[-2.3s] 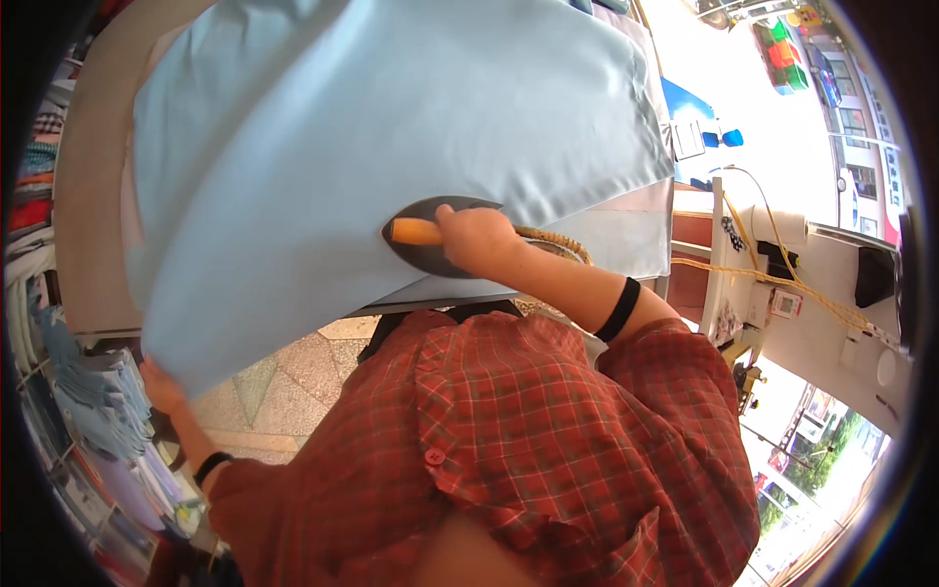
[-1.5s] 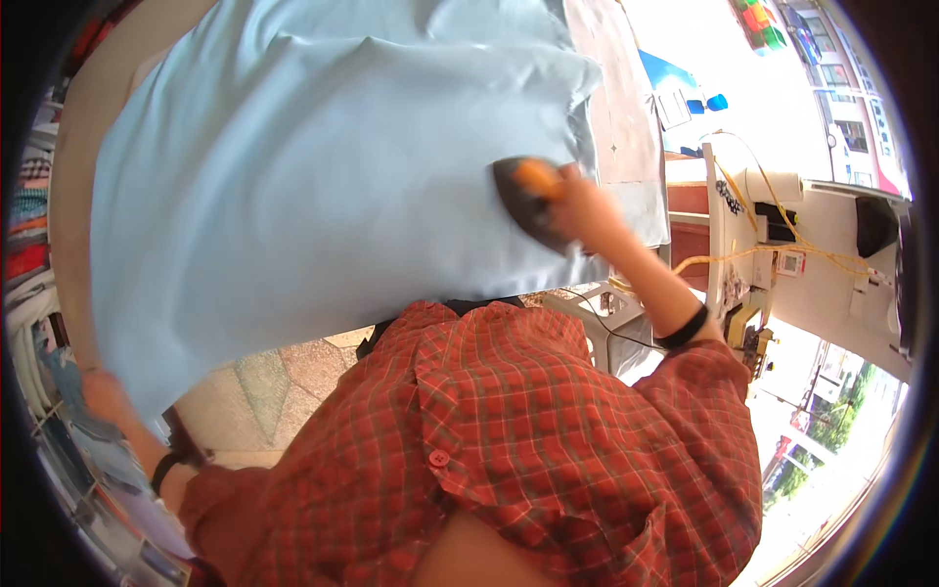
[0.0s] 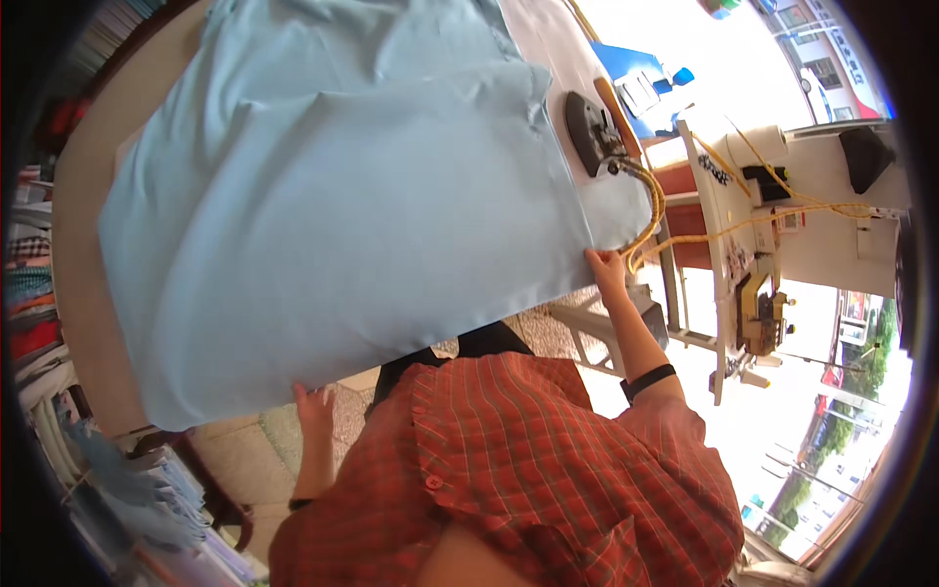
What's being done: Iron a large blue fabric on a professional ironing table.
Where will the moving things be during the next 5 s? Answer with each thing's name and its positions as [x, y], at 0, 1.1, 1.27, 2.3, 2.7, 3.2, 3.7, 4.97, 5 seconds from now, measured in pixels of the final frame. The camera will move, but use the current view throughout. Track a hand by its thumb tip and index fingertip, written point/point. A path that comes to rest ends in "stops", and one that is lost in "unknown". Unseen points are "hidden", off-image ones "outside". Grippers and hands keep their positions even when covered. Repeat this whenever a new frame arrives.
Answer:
large light blue curtain fabric: [345, 205] [354, 249] [350, 219] [358, 171] [358, 171] [358, 171] [358, 171] [316, 176] [318, 176]
steam iron with orange handle: [596, 132] [596, 132] [596, 132] [583, 146] [547, 235] [510, 86] [534, 207] [596, 126] [596, 126]
left hand: [298, 386]/[311, 375] [284, 478]/[285, 472] [275, 459]/[281, 452] [374, 234]/[364, 201] [362, 229]/[345, 198] [363, 228]/[346, 196] [365, 228]/[348, 195] [355, 247]/[333, 215] [351, 254]/[329, 223]
right hand: [587, 247]/[594, 253] [571, 341]/[566, 335] [572, 332]/[571, 328] [596, 143]/[598, 140] [562, 241]/[568, 225] [529, 71]/[530, 74] [552, 208]/[553, 192] [555, 204]/[562, 205] [558, 206]/[562, 206]

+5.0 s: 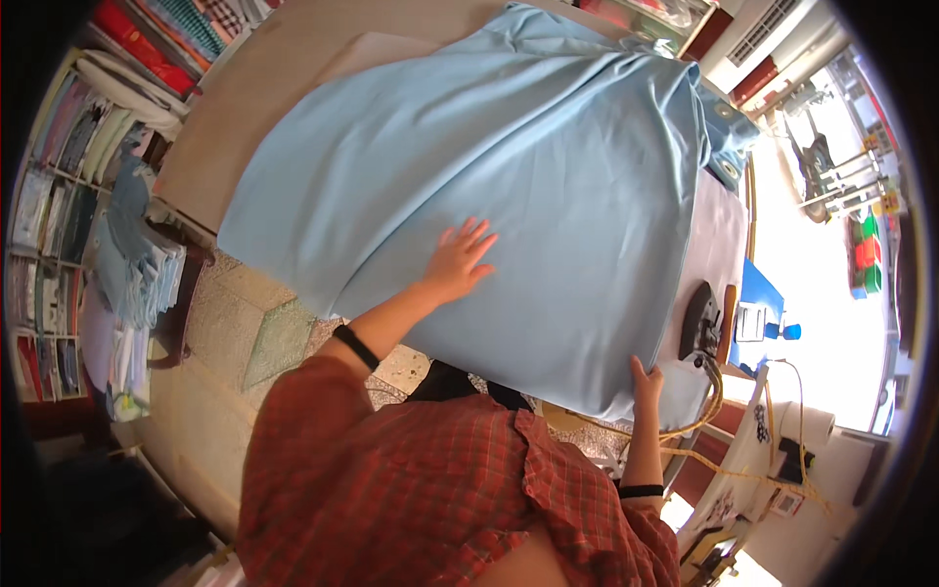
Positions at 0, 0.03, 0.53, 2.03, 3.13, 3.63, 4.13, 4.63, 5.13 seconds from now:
large light blue curtain fabric: [499, 198] [501, 199] [519, 240] [495, 233] [524, 233] [519, 231] [501, 213] [508, 189] [498, 177]
steam iron with orange handle: [707, 323] [707, 323] [707, 323] [707, 323] [727, 324] [706, 423] [500, 351] [407, 240] [415, 193]
left hand: [487, 270]/[494, 236] [481, 272]/[487, 238] [417, 331]/[420, 297] [257, 237]/[262, 240] [275, 252]/[270, 256] [307, 182]/[303, 188] [377, 101]/[380, 107] [412, 67]/[419, 79] [417, 36]/[421, 40]
right hand: [636, 361]/[639, 366] [637, 364]/[639, 366] [701, 465]/[700, 463] [653, 397]/[662, 401] [718, 319]/[727, 323] [719, 417]/[721, 410] [534, 385]/[561, 352] [409, 257]/[432, 235] [419, 211]/[436, 193]

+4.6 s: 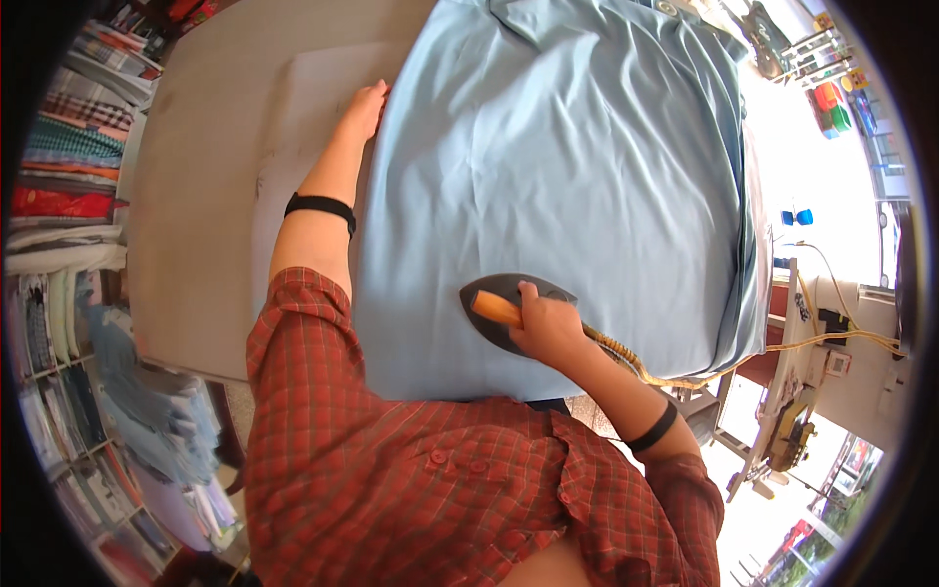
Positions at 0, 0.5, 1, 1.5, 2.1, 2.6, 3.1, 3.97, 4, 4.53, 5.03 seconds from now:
large light blue curtain fabric: [558, 191] [545, 180] [527, 159] [523, 157] [512, 193] [521, 192] [515, 235] [545, 266] [542, 261] [568, 236] [562, 234]
steam iron with orange handle: [514, 311] [500, 262] [462, 177] [490, 220] [482, 118] [418, 286] [455, 259] [567, 236] [583, 217] [592, 372] [692, 229]
left hand: [392, 78]/[404, 88] [381, 36]/[386, 40] [422, 68]/[430, 78] [341, 24]/[369, 29] [350, 69]/[354, 83] [343, 151]/[332, 138] [341, 329]/[323, 308] [348, 365]/[349, 372] [346, 365]/[347, 372] [342, 361]/[344, 365] [341, 353]/[345, 364]
right hand: [520, 326]/[532, 291] [510, 271]/[516, 240] [499, 168]/[510, 152] [500, 220]/[515, 192] [489, 97]/[500, 96] [426, 288]/[424, 276] [463, 243]/[468, 228] [576, 237]/[579, 224] [598, 208]/[600, 200] [609, 389]/[606, 371] [714, 218]/[713, 215]

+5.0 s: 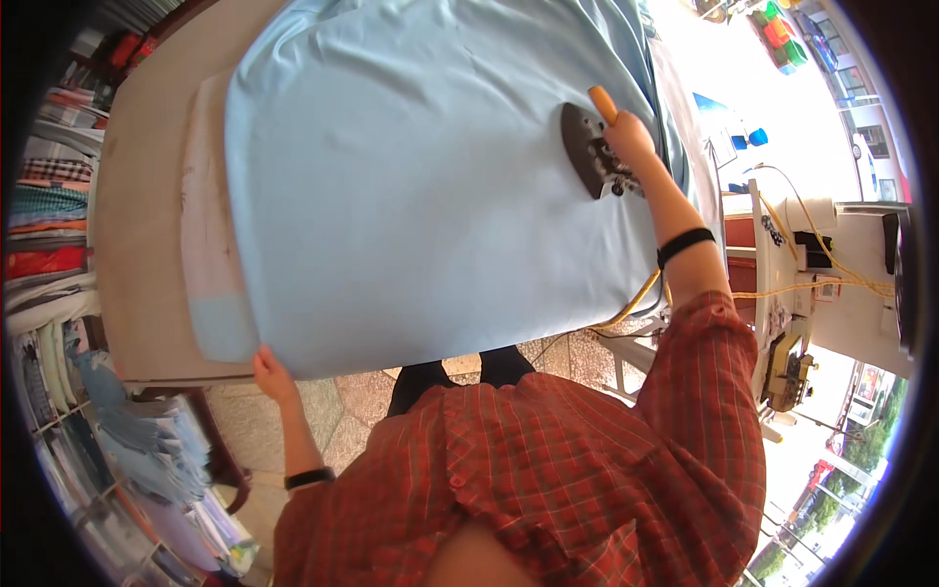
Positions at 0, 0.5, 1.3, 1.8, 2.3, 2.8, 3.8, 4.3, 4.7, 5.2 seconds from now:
large light blue curtain fabric: [440, 183] [436, 174] [364, 189] [351, 154] [344, 164] [307, 168] [339, 206] [390, 175] [381, 170] [364, 238]
steam iron with orange handle: [593, 147] [527, 286] [441, 237] [471, 158] [459, 143] [397, 130] [527, 233] [686, 190] stops
left hand: [262, 345]/[271, 356] [257, 360]/[264, 366] [122, 269]/[118, 280] [255, 69]/[252, 45] [169, 67]/[166, 63] [260, 107]/[269, 84] [417, 332]/[409, 312] [509, 281]/[482, 268] [498, 298]/[487, 289] outside
right hand: [613, 129]/[614, 127] [546, 272]/[545, 252] [452, 234]/[459, 212] [486, 137]/[501, 135] [480, 126]/[486, 114] [408, 110]/[417, 101] [558, 219]/[556, 199] [696, 183]/[700, 180] [633, 112]/[631, 106] [536, 80]/[502, 104]

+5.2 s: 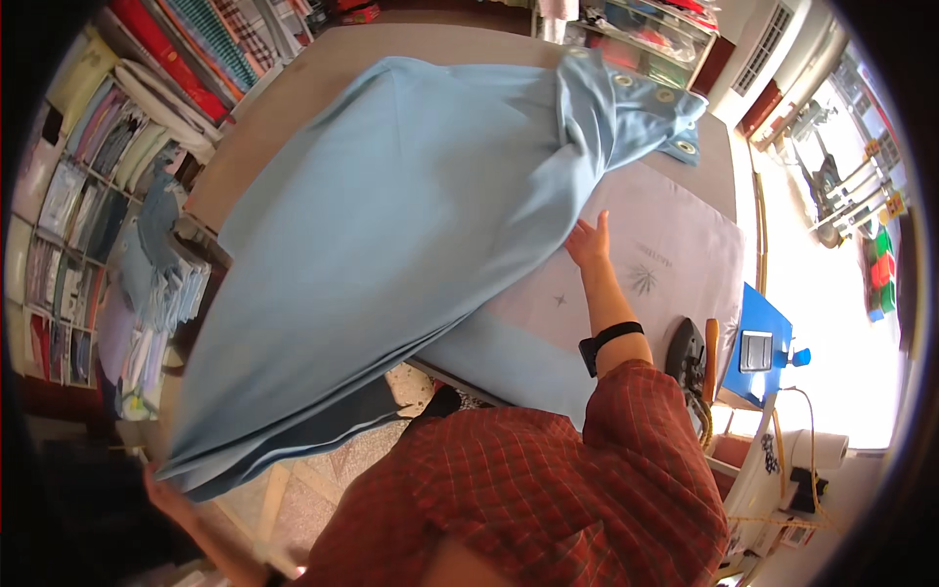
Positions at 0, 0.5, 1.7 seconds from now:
large light blue curtain fabric: [403, 220] [381, 249] [465, 254]
left hand: [161, 470]/[156, 458] [154, 479]/[143, 467] [315, 382]/[323, 380]
right hand: [604, 210]/[575, 221] [542, 202]/[552, 208] [709, 231]/[702, 214]

